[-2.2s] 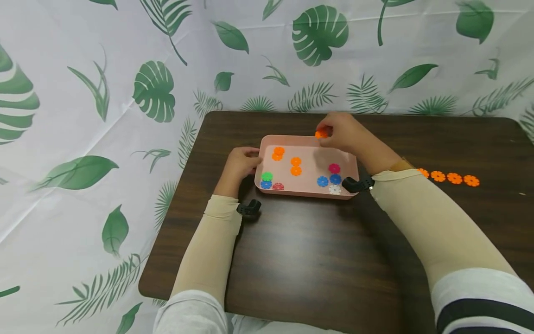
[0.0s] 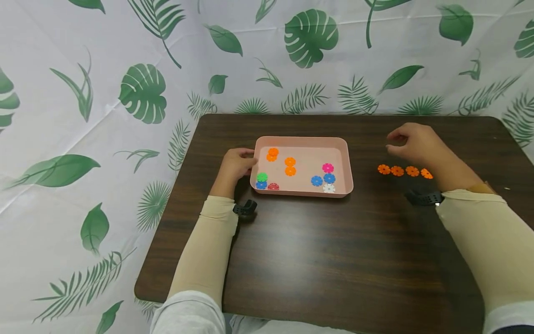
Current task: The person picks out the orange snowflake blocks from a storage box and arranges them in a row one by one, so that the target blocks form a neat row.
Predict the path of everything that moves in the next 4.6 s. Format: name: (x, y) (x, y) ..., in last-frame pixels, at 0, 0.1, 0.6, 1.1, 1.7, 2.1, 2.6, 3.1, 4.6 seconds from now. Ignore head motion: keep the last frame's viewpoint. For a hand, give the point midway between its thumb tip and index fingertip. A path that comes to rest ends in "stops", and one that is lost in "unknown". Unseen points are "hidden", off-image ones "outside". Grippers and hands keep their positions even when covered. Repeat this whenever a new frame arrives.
right hand: (389, 144) (381, 140) (329, 144) (295, 167) (293, 172) (293, 171) (294, 175) (294, 179) (297, 179)

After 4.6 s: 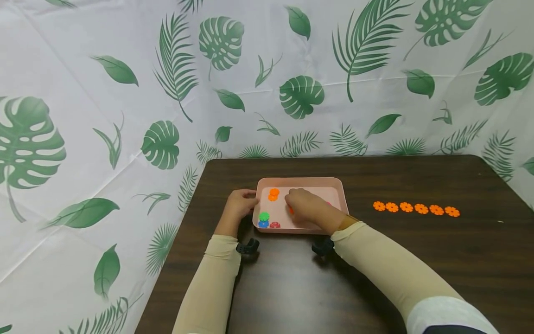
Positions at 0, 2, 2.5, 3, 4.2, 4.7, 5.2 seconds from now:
orange snowflake block: (290, 211) hidden hidden hidden (468, 213) stops

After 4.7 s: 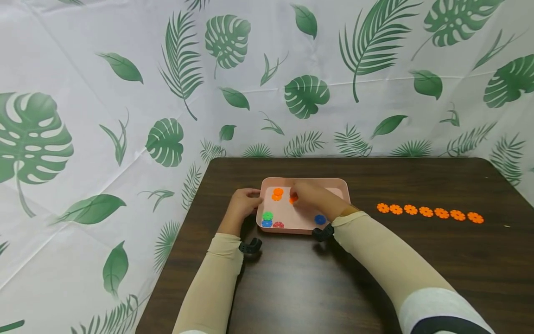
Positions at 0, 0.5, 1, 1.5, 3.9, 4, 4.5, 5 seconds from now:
orange snowflake block: (293, 199) (292, 200) (291, 201) (296, 197) (487, 217) stops

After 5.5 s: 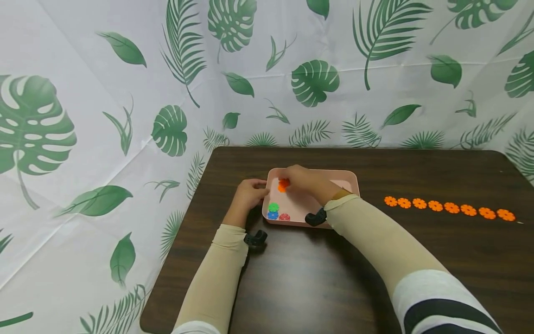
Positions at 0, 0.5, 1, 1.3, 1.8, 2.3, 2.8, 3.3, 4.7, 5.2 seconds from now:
orange snowflake block: (285, 183) (284, 184) (286, 182) (303, 169) (366, 169) (380, 192) (376, 196) stops
right hand: (285, 185) (285, 186) (288, 184) (304, 172) (365, 172) (381, 194) (376, 199) (377, 198) (286, 187) unknown

